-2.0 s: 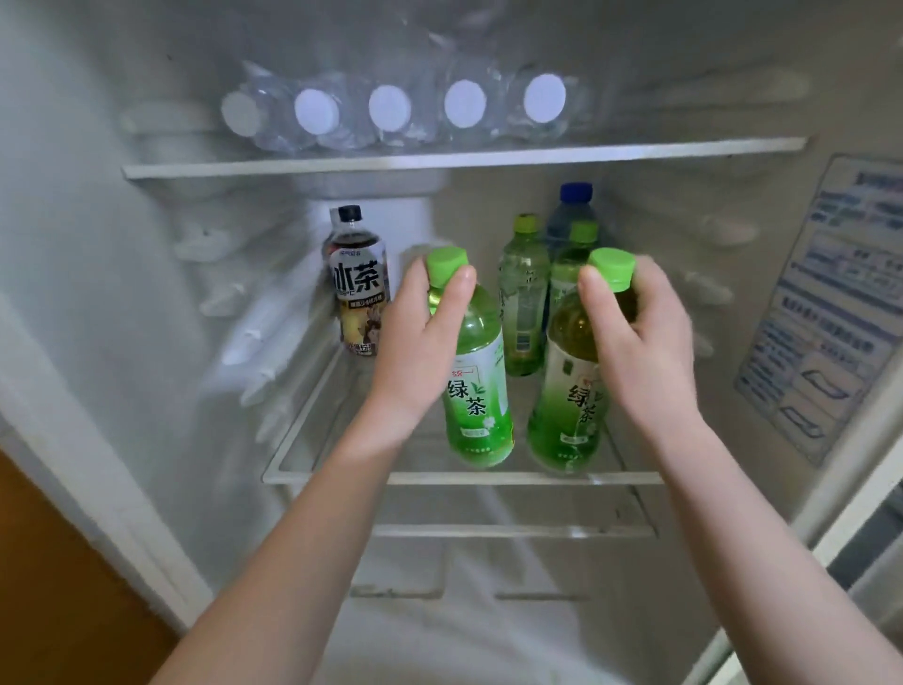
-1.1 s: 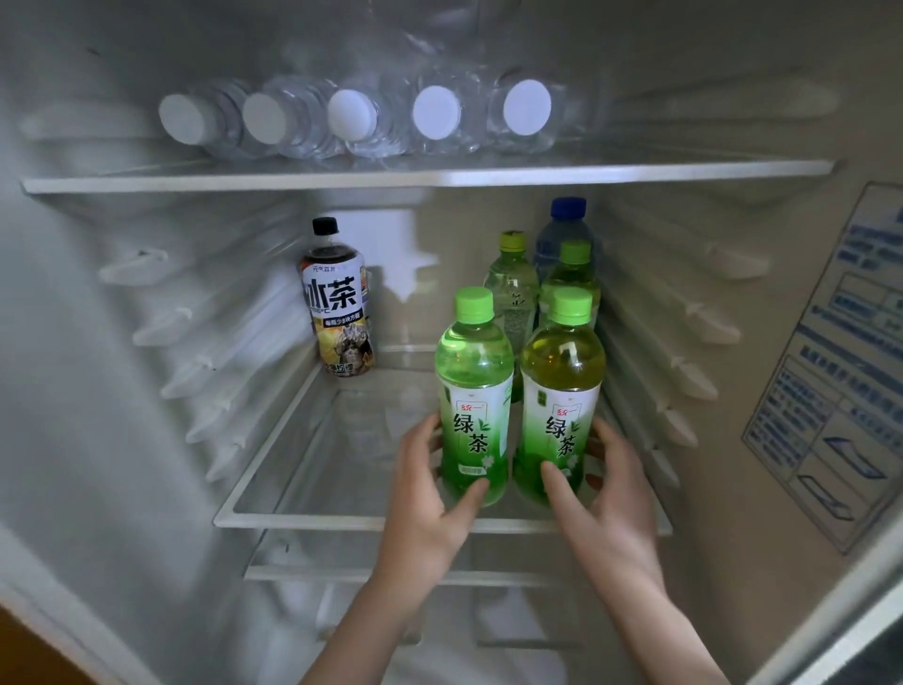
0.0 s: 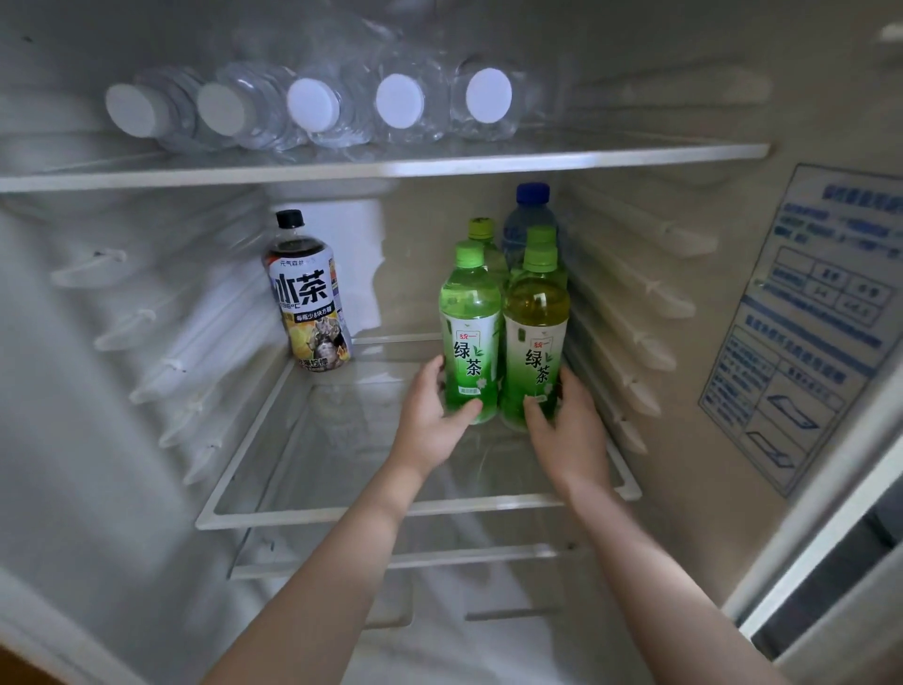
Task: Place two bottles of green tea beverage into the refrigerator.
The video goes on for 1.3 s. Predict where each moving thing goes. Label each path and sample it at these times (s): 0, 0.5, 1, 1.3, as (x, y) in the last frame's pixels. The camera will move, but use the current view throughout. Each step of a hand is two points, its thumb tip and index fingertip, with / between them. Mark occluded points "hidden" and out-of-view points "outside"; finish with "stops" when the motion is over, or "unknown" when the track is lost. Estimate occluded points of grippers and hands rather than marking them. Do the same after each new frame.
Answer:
left hand: (476, 404)/(450, 360) (413, 608)/(422, 584) outside outside
right hand: (527, 399)/(546, 358) (561, 612)/(561, 574) outside unknown

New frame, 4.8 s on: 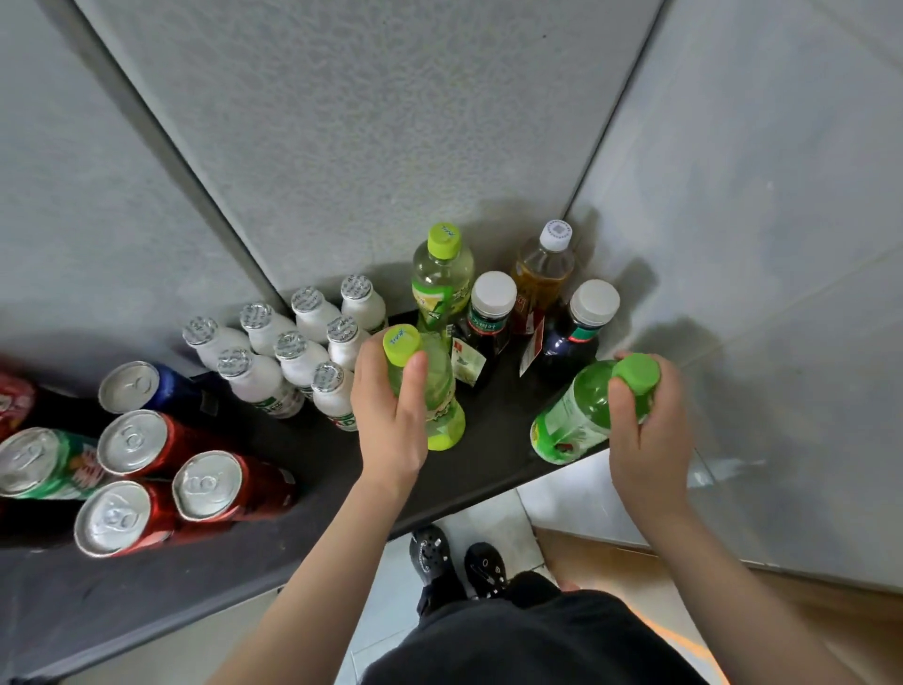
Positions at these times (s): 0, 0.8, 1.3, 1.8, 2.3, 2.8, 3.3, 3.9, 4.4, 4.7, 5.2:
iced green tea bottle with yellow-green cap: (426, 387) outside outside outside hidden hidden hidden hidden hidden hidden hidden
wide green bottle with green cap and pale label: (590, 411) (456, 536) outside outside hidden hidden hidden hidden hidden hidden hidden
left hand: (416, 344)/(422, 338) outside outside unknown
right hand: (618, 378)/(619, 359) (434, 556)/(424, 527) outside unknown

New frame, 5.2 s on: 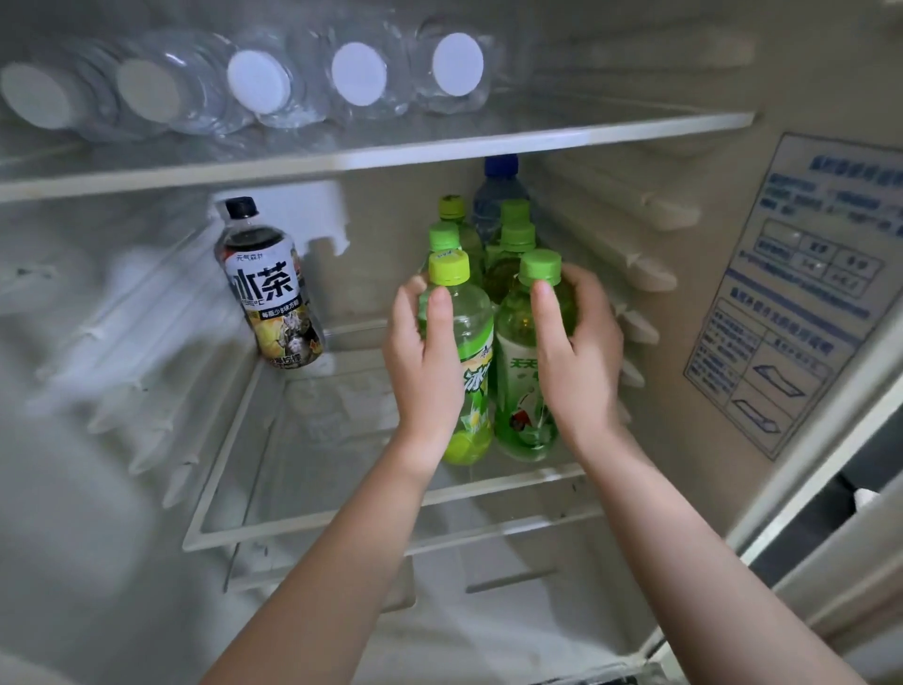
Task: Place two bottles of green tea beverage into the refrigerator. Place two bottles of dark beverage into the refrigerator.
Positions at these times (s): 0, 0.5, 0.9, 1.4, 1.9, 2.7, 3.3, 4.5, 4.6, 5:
iced green tea bottle with yellow-green cap: (467, 364) (482, 475) stops
wide green bottle with green cap and pale label: (526, 364) (531, 436) stops
left hand: (434, 292)/(441, 284) (471, 531)/(466, 490) outside outside unknown
right hand: (545, 278)/(545, 262) (597, 567)/(584, 546) outside unknown

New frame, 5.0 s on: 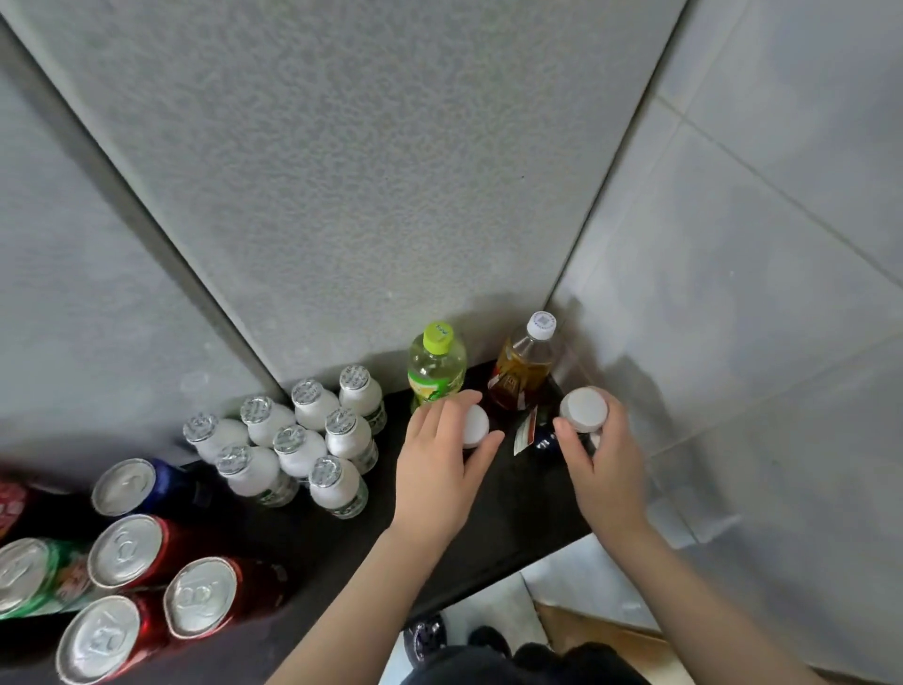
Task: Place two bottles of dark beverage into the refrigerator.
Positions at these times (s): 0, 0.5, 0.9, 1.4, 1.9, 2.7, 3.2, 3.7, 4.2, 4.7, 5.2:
dark tea bottle with white cap: (473, 435) (453, 467) outside outside outside hidden hidden hidden hidden hidden hidden
dark tea bottle with white cap: (564, 427) (563, 434) (504, 562) outside outside hidden hidden hidden hidden hidden hidden
left hand: (497, 429)/(477, 398) (473, 493)/(439, 461) outside outside unknown
right hand: (555, 416)/(581, 387) (556, 441)/(576, 417) (508, 562)/(496, 497) outside unknown

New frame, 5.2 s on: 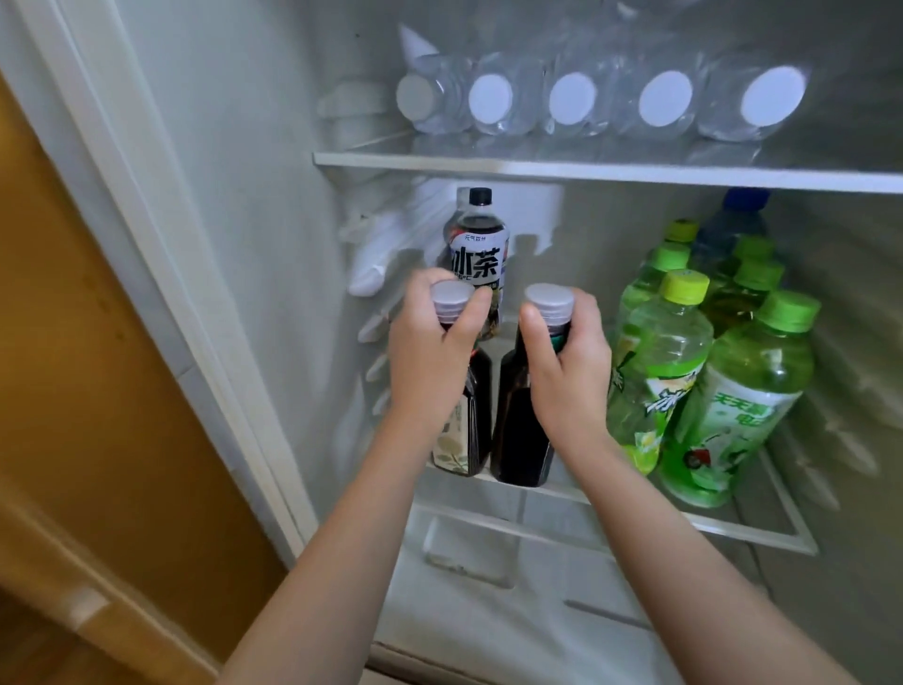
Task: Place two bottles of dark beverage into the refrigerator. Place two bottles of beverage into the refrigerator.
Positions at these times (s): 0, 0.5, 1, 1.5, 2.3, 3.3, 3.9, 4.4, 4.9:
dark tea bottle with white cap: (461, 388) (460, 378) (459, 328) (462, 311) (469, 347) hidden hidden hidden hidden
dark tea bottle with white cap: (529, 393) (531, 383) (514, 334) (513, 317) (513, 339) hidden hidden hidden hidden
left hand: (484, 292)/(464, 284) (467, 411)/(434, 355) (472, 381)/(440, 339) (467, 363)/(441, 327) outside unknown
right hand: (526, 306)/(540, 295) (519, 432)/(535, 386) (504, 384)/(531, 342) (509, 374)/(523, 334) outside unknown

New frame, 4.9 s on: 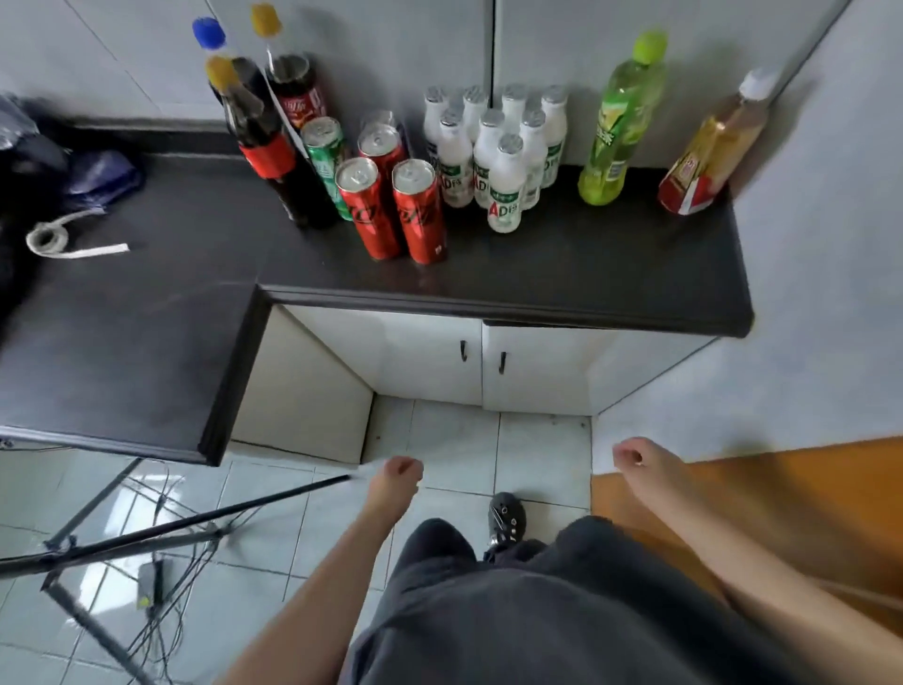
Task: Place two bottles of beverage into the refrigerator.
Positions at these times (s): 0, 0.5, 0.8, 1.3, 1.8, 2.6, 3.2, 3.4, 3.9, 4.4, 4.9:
lime green drink bottle with lime cap: (621, 121) (621, 121) (621, 121) (623, 153) (584, 204) (443, 435) outside outside outside outside hidden
amber tea bottle with red label: (713, 148) (713, 148) (713, 148) (703, 169) (680, 205) (506, 375) (325, 676) outside outside outside hidden
left hand: (419, 470)/(420, 481) (540, 240)/(551, 244) (613, 94)/(592, 75) (650, 70)/(643, 72) (601, 84)/(603, 108) (383, 364)/(395, 355) outside outside unknown
right hand: (615, 452)/(609, 454) (678, 290)/(670, 280) (742, 156)/(768, 147) (736, 102)/(746, 104) (731, 124)/(731, 130) (477, 303)/(471, 317) outside outside outside unknown

